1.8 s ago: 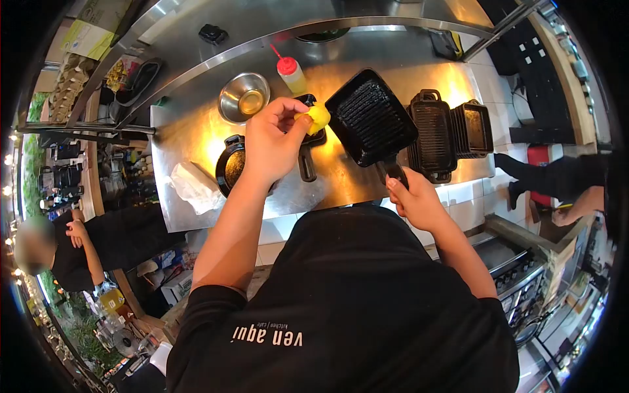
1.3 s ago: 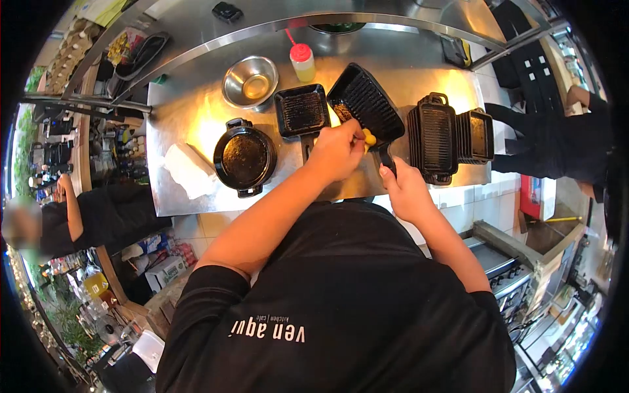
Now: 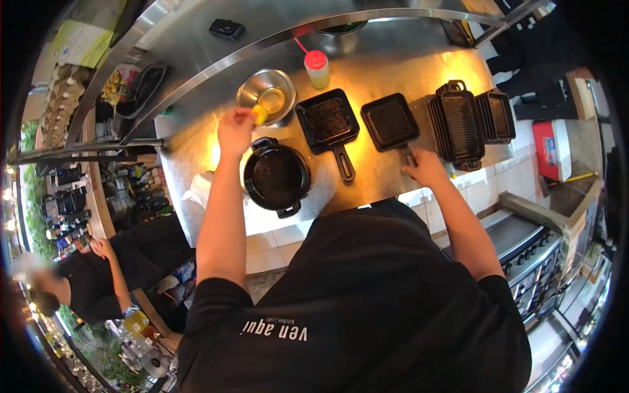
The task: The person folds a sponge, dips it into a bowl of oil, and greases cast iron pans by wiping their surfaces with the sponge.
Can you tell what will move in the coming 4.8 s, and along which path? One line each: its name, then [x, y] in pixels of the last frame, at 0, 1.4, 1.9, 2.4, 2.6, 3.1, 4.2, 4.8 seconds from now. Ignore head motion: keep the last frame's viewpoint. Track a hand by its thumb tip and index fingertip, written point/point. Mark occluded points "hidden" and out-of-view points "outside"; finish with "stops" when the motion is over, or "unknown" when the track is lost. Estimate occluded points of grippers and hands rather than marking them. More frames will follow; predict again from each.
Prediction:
yellow sponge: [259, 114] [412, 98] [384, 120] [402, 88] [437, 118] [388, 136] [421, 136] hidden
square cast iron grill skillet: [390, 122] [413, 124] [407, 116] [403, 118] [406, 96] [403, 143] [407, 151] [405, 143]
left hand: [254, 114]/[251, 114] [413, 104]/[410, 99] [380, 118]/[380, 115] [395, 84]/[386, 81] [430, 122]/[425, 113] [385, 134]/[381, 126] [419, 134]/[415, 130] [392, 155]/[394, 150]
right hand: [405, 169]/[415, 159] [435, 171]/[436, 177] [431, 171]/[432, 176] [413, 176]/[413, 178] [421, 170]/[418, 170] [414, 173]/[416, 179] stops

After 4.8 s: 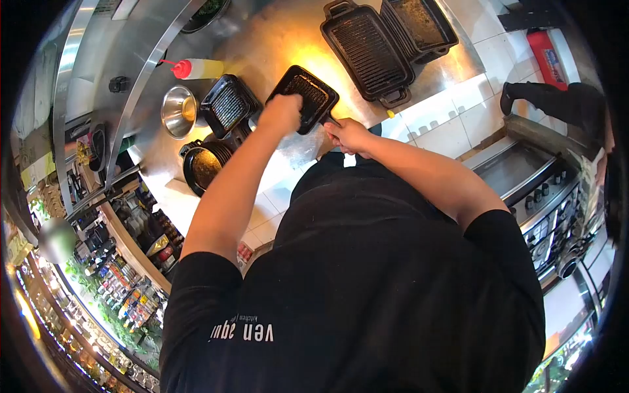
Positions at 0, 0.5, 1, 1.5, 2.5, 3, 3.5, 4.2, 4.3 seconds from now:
yellow sponge: hidden hidden [305, 128] [277, 133] [181, 158] [190, 161] [175, 145] [251, 84] [246, 86]
square cast iron grill skillet: [305, 98] [302, 96] [303, 97] [305, 99] [257, 41] [243, 18] [248, 16] [245, 39] [246, 33]
left hand: [293, 117]/[297, 110] [302, 117]/[303, 110] [302, 122]/[304, 116] [297, 113]/[295, 105] [166, 164]/[163, 161] [169, 171]/[173, 158] [184, 172]/[160, 160] [246, 102]/[243, 93] [240, 102]/[236, 92]
right hand: [324, 123]/[331, 137] [324, 125]/[332, 138] [324, 126]/[332, 139] [324, 126]/[333, 138] [320, 116]/[340, 141] [295, 112]/[334, 131] [305, 116]/[333, 107] [311, 114]/[327, 110] [314, 109]/[329, 104]

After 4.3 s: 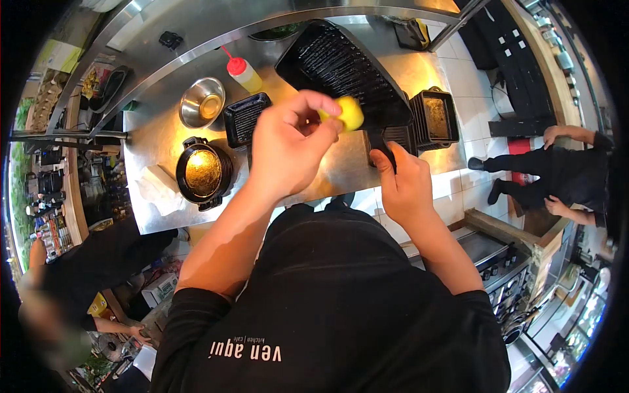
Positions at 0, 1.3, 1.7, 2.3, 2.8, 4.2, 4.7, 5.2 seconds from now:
yellow sponge: [345, 114] [238, 172] [173, 172] [235, 144] [341, 138] [208, 141] [209, 103] [215, 98]
square cast iron grill skillet: [339, 74] [284, 122] [252, 118] stops
rectangular two-handled cast iron grill pan: [396, 137] [396, 137] [396, 137] [396, 137] [396, 137] [338, 137] [325, 149] [325, 148]
left hand: [334, 123]/[335, 114] [228, 182]/[223, 168] [157, 187]/[171, 158] [222, 131]/[236, 126] [336, 140]/[333, 124] [205, 144]/[197, 137] [205, 105]/[203, 97] [213, 97]/[208, 89]
right hand: [376, 154]/[382, 155] [306, 155]/[314, 170] [259, 141]/[262, 152] [254, 166]/[265, 161] [354, 161]/[366, 148] [364, 168]/[365, 160] [341, 183]/[341, 183] [343, 182]/[343, 188]

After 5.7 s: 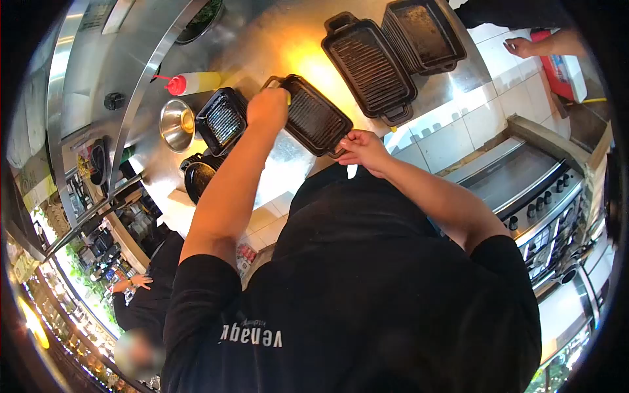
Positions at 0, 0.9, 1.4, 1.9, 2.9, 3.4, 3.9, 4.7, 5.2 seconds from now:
yellow sponge: [287, 97] [297, 99] [285, 121] [269, 118] [318, 143] [332, 117] hidden hidden [319, 113]
rectangular two-handled cast iron grill pan: [313, 115] [305, 114] [302, 112] [302, 111] [299, 109] [297, 108] [297, 108] [305, 109] [301, 111]
left hand: [280, 97]/[283, 94] [289, 97]/[290, 91] [276, 119]/[277, 114] [258, 117]/[265, 110] [315, 142]/[320, 139] [323, 120]/[330, 115] [323, 123]/[326, 119] [293, 127]/[292, 124] [310, 113]/[310, 111]
right hand: [341, 141]/[340, 144] [336, 126]/[337, 131] [336, 127]/[337, 132] [337, 126]/[339, 128] [336, 126]/[340, 128] [337, 126]/[342, 127] [338, 128]/[341, 130] stops

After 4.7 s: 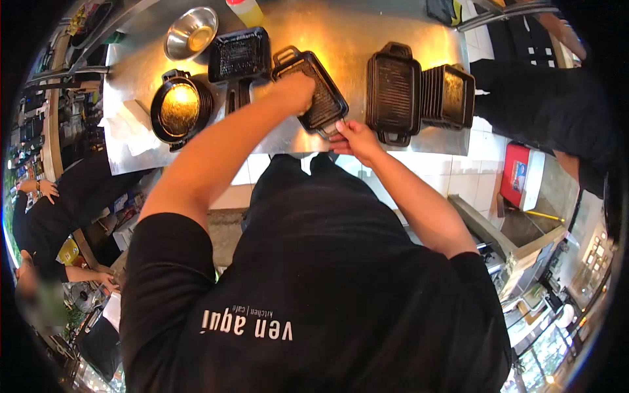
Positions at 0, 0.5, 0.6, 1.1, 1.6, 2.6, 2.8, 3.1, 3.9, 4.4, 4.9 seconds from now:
yellow sponge: hidden [331, 102] [332, 108] [325, 114] [317, 120] [318, 85] [312, 63] [340, 112] [326, 67] hidden hidden
left hand: [302, 100]/[301, 97] [325, 98]/[324, 96] [332, 104]/[332, 102] [313, 118]/[315, 116] [306, 112]/[315, 113] [312, 82]/[312, 74] [311, 62]/[301, 54] [339, 111]/[335, 105] [316, 72]/[325, 64] [298, 99]/[293, 93] [295, 63]/[292, 62]
right hand: [337, 122]/[335, 130] [337, 122]/[334, 131] [337, 122]/[335, 131] [338, 123]/[334, 131] [338, 121]/[334, 129] [337, 123]/[331, 131] [334, 125]/[330, 133] [333, 125]/[329, 132] [333, 128]/[328, 137] [331, 125]/[322, 133] [330, 126]/[322, 133]

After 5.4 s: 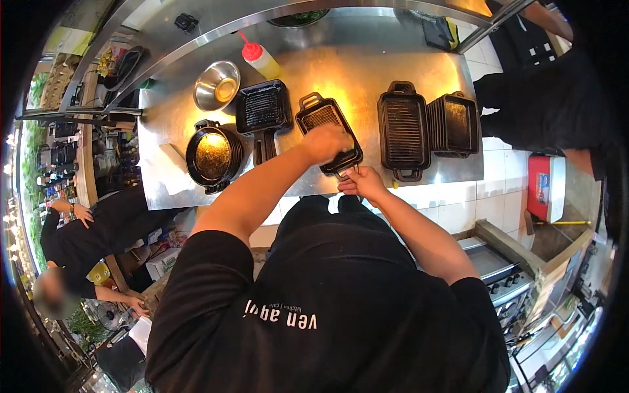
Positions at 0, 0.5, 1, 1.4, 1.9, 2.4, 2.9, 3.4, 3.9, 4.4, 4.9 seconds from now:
yellow sponge: hidden hidden [325, 141] [333, 164] [327, 146] [323, 144] [231, 134] [215, 160] [239, 154] [243, 150] [210, 161]
rectangular two-handled cast iron grill pan: [328, 135] [331, 138] [334, 137] [332, 137] [337, 136] [328, 137] [303, 140] [294, 120] [311, 98] [315, 100] [315, 74]
left hand: [342, 150]/[345, 148] [342, 126]/[344, 121] [321, 138]/[326, 133] [333, 162]/[337, 161] [330, 142]/[334, 137] [329, 136]/[329, 132] [223, 134]/[219, 129] [210, 162]/[206, 157] [229, 155]/[228, 149] [232, 149]/[232, 142] [204, 164]/[201, 159]
right hand: [346, 169]/[341, 176] [347, 171]/[343, 177] [347, 171]/[342, 176] [347, 170]/[342, 176] [345, 168]/[340, 176] [339, 182]/[340, 181] [350, 169]/[346, 170] [337, 155]/[336, 155] [350, 188]/[352, 185] [333, 149]/[328, 148] [326, 110]/[325, 113]

